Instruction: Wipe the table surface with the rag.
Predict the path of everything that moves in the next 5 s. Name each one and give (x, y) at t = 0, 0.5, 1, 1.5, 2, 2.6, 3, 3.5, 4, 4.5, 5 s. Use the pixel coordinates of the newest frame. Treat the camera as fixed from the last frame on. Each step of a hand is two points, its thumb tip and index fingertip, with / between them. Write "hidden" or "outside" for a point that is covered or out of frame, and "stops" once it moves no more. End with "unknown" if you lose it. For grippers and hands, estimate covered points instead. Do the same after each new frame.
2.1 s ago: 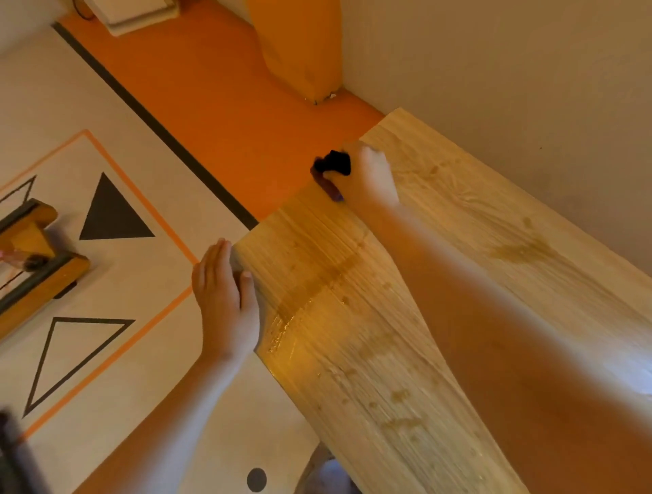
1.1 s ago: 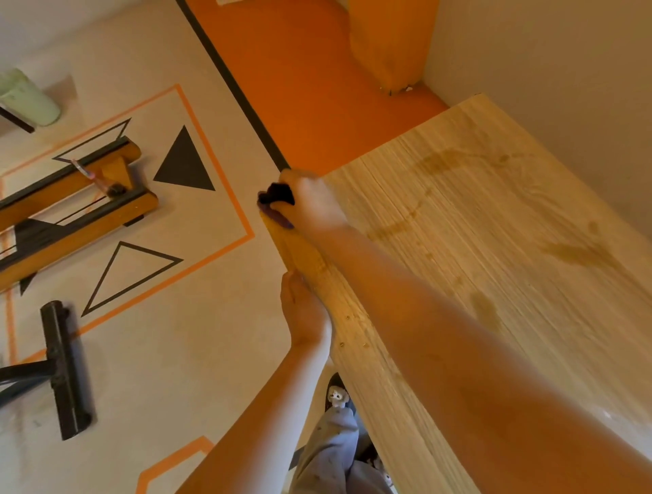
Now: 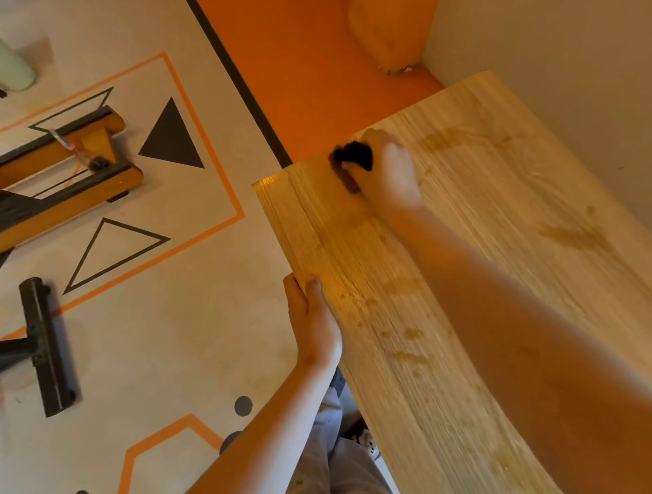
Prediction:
purple and black rag: (349, 162) (431, 152) (455, 125) (365, 145) (431, 87) (484, 108) (561, 153) (505, 151) (452, 176) (373, 201) (344, 279)
left hand: (308, 276)/(317, 274) (274, 214)/(257, 199) (336, 150)/(329, 155) (333, 152)/(328, 158) (332, 155)/(329, 157) (332, 155)/(328, 157) (331, 156)/(326, 157) (335, 158)/(329, 147) (332, 166)/(334, 137) stops
right hand: (346, 160)/(353, 159) (427, 154)/(437, 151) (456, 121)/(457, 119) (367, 139)/(374, 132) (441, 85)/(449, 81) (489, 108)/(500, 105) (566, 152)/(575, 152) (505, 145)/(516, 144) (449, 174)/(459, 174) (367, 200)/(377, 194) (343, 280)/(350, 289)

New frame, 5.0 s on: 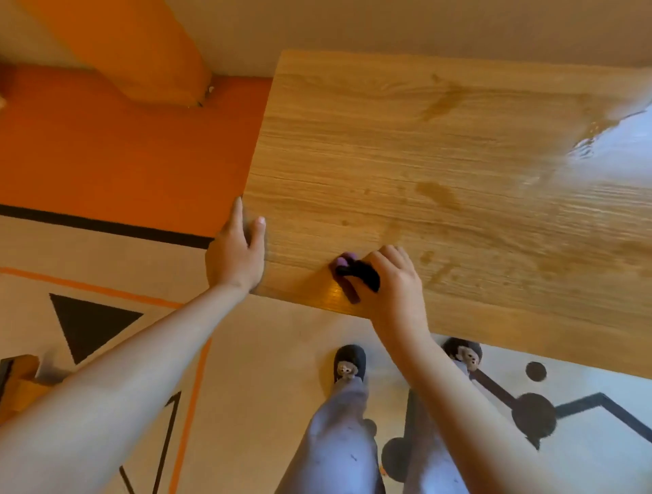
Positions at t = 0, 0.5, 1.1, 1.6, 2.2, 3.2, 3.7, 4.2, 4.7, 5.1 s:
purple and black rag: (352, 274) (432, 315) (482, 306) (481, 274) (410, 226) (348, 186) (429, 144) (491, 103) (496, 77) (373, 56)
left hand: (259, 217)/(234, 194) (259, 216)/(236, 195) (260, 217)/(237, 191) (303, 210)/(302, 175) (299, 195)/(301, 165) stops
right hand: (352, 275)/(363, 275) (428, 314)/(441, 328) (473, 307)/(486, 315) (481, 275)/(492, 287) (413, 228)/(424, 234) (352, 183)/(360, 185) (427, 145)/(438, 147) (495, 99)/(508, 103) (499, 70)/(514, 75) (382, 45)/(388, 51)

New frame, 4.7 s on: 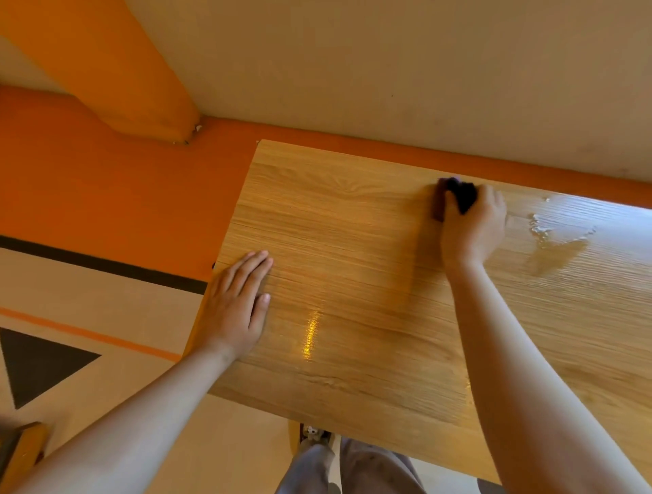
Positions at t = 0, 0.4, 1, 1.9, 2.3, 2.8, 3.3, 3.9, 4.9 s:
purple and black rag: (454, 195) (344, 162) (465, 166) (453, 362) (437, 442) outside (455, 410) (455, 371) (636, 336)
left hand: (266, 291)/(270, 259) (267, 290)/(270, 260) (343, 263)/(342, 234) (341, 267)/(339, 237) (344, 269)/(339, 234) (413, 308)/(417, 270) stops
right hand: (456, 191)/(471, 194) (352, 155)/(358, 159) (467, 164)/(473, 160) (445, 364)/(450, 353) (428, 441)/(439, 430) (620, 488)/outside (454, 410)/(465, 415) (454, 373)/(464, 372) (633, 342)/(644, 346)

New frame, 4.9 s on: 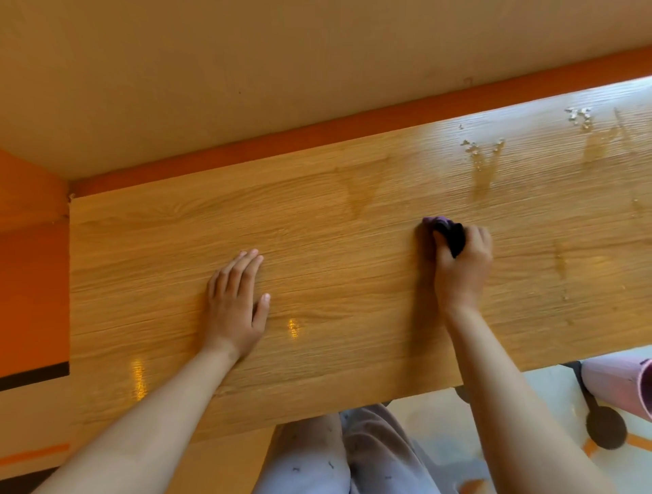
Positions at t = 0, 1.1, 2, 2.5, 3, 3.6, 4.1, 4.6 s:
purple and black rag: (443, 233) (342, 185) (397, 149) (376, 134) (417, 137) (449, 305) (542, 348) (590, 338)
left hand: (266, 294)/(259, 258) (266, 292)/(260, 258) (267, 292)/(260, 259) (283, 275)/(269, 246) (375, 292)/(357, 256) stops
right hand: (442, 239)/(451, 239) (342, 183)/(350, 183) (395, 154)/(403, 152) (375, 129)/(380, 129) (418, 135)/(417, 128) (445, 306)/(445, 296) (535, 345)/(540, 344) (589, 338)/(595, 337)

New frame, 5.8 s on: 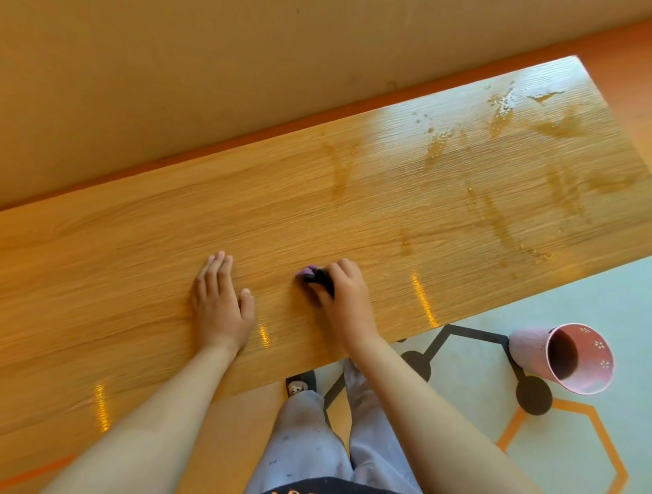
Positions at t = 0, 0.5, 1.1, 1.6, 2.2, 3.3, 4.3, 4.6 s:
purple and black rag: (316, 280) (353, 247) (421, 222) (396, 182) (372, 155) (269, 138) (463, 85) (397, 116)
left hand: (244, 290)/(227, 260) (243, 290)/(228, 260) (255, 209)/(237, 190) (254, 207)/(237, 187) (254, 207)/(236, 187) (254, 206)/(236, 189) (361, 208)/(340, 188) (362, 207)/(340, 188)
right hand: (315, 285)/(323, 282) (354, 253)/(359, 249) (418, 225)/(425, 226) (392, 183)/(399, 182) (372, 158)/(378, 155) (276, 139)/(277, 134) (464, 81)/(468, 83) (398, 117)/(401, 116)

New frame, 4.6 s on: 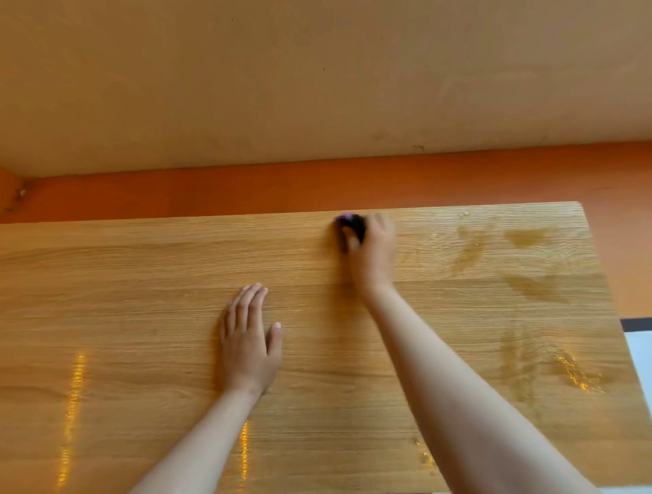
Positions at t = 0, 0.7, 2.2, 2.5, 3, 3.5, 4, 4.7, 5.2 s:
purple and black rag: (349, 228) (407, 247) (346, 330) (480, 340) (368, 365) (355, 393) (492, 439) (508, 483) (394, 480)
left hand: (276, 323)/(264, 291) (275, 323)/(264, 291) (275, 324)/(263, 291) (276, 323)/(264, 291) (288, 325)/(265, 292) stops
right hand: (350, 230)/(354, 228) (405, 248)/(412, 249) (343, 337)/(352, 331) (474, 337)/(482, 339) (365, 369)/(374, 378) (349, 394)/(357, 397) (487, 436)/(495, 440) (502, 476)/(509, 485) (392, 482)/outside

